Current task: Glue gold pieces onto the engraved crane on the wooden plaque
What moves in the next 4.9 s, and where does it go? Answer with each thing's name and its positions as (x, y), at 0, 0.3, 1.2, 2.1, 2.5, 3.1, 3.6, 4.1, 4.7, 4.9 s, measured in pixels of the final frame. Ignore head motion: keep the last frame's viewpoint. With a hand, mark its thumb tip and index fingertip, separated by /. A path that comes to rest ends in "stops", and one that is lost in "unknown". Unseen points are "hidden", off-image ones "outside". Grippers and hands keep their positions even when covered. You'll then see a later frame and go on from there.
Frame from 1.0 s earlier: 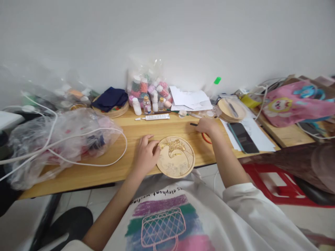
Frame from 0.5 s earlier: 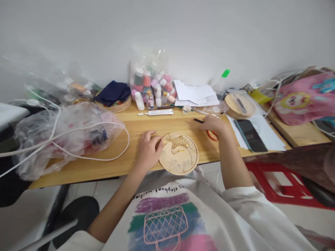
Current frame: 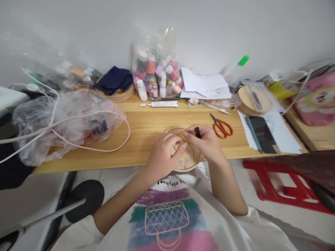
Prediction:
round wooden plaque with engraved crane: (182, 149) (182, 149) (173, 150) (169, 149) stops
black tweezers: (197, 132) (200, 144) (197, 161) (200, 166) (202, 160) (192, 164) (192, 166) (196, 164) (197, 164) (200, 164)
thin gold wire: hidden hidden hidden (185, 159) (184, 152) (182, 152) (183, 153) (183, 151) stops
left hand: (184, 143)/(183, 145) (177, 147)/(179, 154) (160, 138)/(162, 141) (180, 156)/(183, 165) (177, 152)/(180, 154) (179, 152)/(177, 157) (181, 153)/(179, 157) (181, 151)/(179, 155) stops
right hand: (183, 134)/(186, 138) (188, 142)/(188, 143) (193, 161)/(191, 161) (191, 157)/(185, 157) (190, 155)/(186, 153) (187, 154)/(183, 152) (190, 153)/(182, 154) (190, 153)/(183, 151) (188, 154)/(179, 147) (187, 153)/(182, 151)

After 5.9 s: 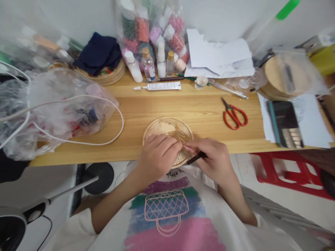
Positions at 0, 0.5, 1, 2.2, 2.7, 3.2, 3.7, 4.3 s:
round wooden plaque with engraved crane: (168, 142) (168, 142) (168, 142) (164, 138) (165, 140) (165, 139) stops
black tweezers: (196, 158) (192, 161) (195, 158) (199, 141) (198, 151) (194, 149) (191, 147) (190, 146)
thin gold wire: (184, 144) (183, 143) (184, 143) (192, 129) (191, 137) (189, 136) (187, 133) (186, 132)
left hand: (179, 147)/(181, 148) (179, 147)/(180, 150) (176, 146)/(178, 149) (157, 117)/(165, 113) (173, 126)/(183, 122) (171, 128)/(181, 123) (174, 133)/(180, 132) (176, 136)/(181, 136)
right hand: (187, 147)/(183, 148) (190, 146)/(185, 147) (193, 144)/(188, 144) (197, 130)/(195, 132) (195, 139)/(195, 143) (195, 137)/(194, 142) (194, 133)/(194, 141) (195, 132)/(195, 142)

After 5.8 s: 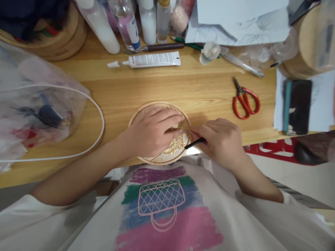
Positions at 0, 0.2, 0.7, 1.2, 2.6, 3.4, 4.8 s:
left hand: (180, 136)/(181, 131) (179, 136)/(181, 131) (179, 136)/(182, 133) (179, 136)/(181, 132) (182, 134)/(178, 136) (179, 136)/(179, 136) (179, 136)/(176, 137)
right hand: (193, 131)/(195, 136) (194, 132)/(195, 137) (197, 131)/(197, 141) (194, 132)/(197, 141) (189, 136)/(187, 137) (193, 133)/(192, 135) (192, 133)/(193, 134)

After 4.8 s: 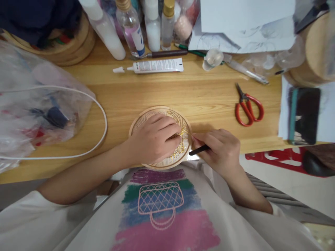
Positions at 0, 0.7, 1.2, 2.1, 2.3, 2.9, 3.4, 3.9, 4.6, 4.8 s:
black tweezers: (199, 149) (203, 151) (209, 152) (238, 172) (238, 172) (237, 169) (240, 105) (233, 93) stops
red-handled scissors: (248, 107) (248, 107) (248, 107) (248, 107) (248, 107) (248, 107) (248, 107) (246, 106) (257, 105) (233, 126)
thin gold wire: (187, 135) (191, 134) (191, 134) (201, 137) (200, 137) (200, 136) (202, 130) (196, 117) (219, 110) hidden
left hand: (180, 140)/(176, 141) (189, 133)/(187, 134) (190, 134)/(185, 138) (195, 135)/(200, 135) (194, 135)/(199, 136) (194, 135)/(194, 138) (187, 125)/(188, 128) (177, 112)/(179, 115) (174, 103)/(182, 108) unknown
right hand: (193, 138)/(193, 139) (192, 138)/(192, 139) (195, 139)/(193, 141) (205, 142)/(201, 144) (204, 142)/(201, 144) (204, 141)/(201, 143) (222, 112)/(221, 98) (239, 114)/(243, 112) (247, 116)/(250, 112) (227, 129)/(231, 126)

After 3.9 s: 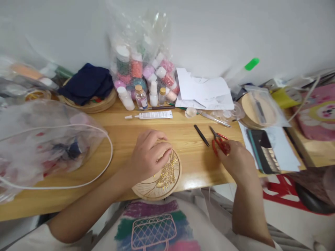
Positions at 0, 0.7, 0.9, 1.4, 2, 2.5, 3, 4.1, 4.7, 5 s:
red-handled scissors: (220, 141) (225, 141) (208, 158) (201, 165) (204, 165) (205, 163) (204, 162) (190, 151) (190, 148) (187, 148)
thin gold wire: (181, 151) (189, 147) (210, 157) (233, 178) (240, 186) (240, 187) (240, 185) hidden hidden hidden
left hand: (168, 147)/(170, 149) (165, 143)/(169, 147) (172, 149)/(178, 152) (189, 165)/(197, 167) (195, 170)/(202, 173) (195, 170)/(203, 172) (194, 168)/(200, 168) (174, 134)/(179, 135) (171, 125)/(173, 126) (168, 124)/(170, 127)
right hand: (217, 147)/(220, 145) (221, 149)/(222, 146) (206, 160)/(207, 157) (191, 166)/(198, 161) (194, 168)/(200, 161) (195, 164)/(199, 161) (196, 161)/(198, 159) (184, 151)/(187, 150) (177, 146)/(188, 153) (175, 145)/(187, 152)

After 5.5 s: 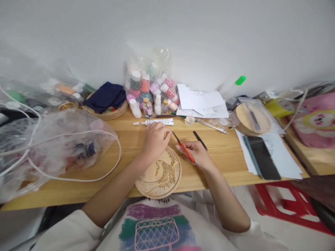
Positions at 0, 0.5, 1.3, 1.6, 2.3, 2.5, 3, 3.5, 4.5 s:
red-handled scissors: (185, 149) (188, 147) (213, 150) (221, 150) stops
white glue tube: (157, 122) (157, 122) (157, 122) (157, 122) (157, 122) (157, 122) (158, 125) (183, 150) (197, 168)
left hand: (169, 131)/(170, 135) (168, 132)/(170, 134) (169, 138)/(171, 140) (169, 138)/(172, 140) (168, 135)/(170, 139) (168, 136)/(170, 139) (173, 140)/(171, 144) (165, 148)/(162, 151) (144, 172)/(148, 170)
right hand: (173, 147)/(187, 155) (180, 141)/(187, 152) (203, 144)/(202, 145) (189, 147)/(188, 146) (185, 127)/(184, 126) (170, 122)/(166, 119) (171, 125)/(169, 123) (196, 155)/(189, 150) (206, 163)/(194, 160)

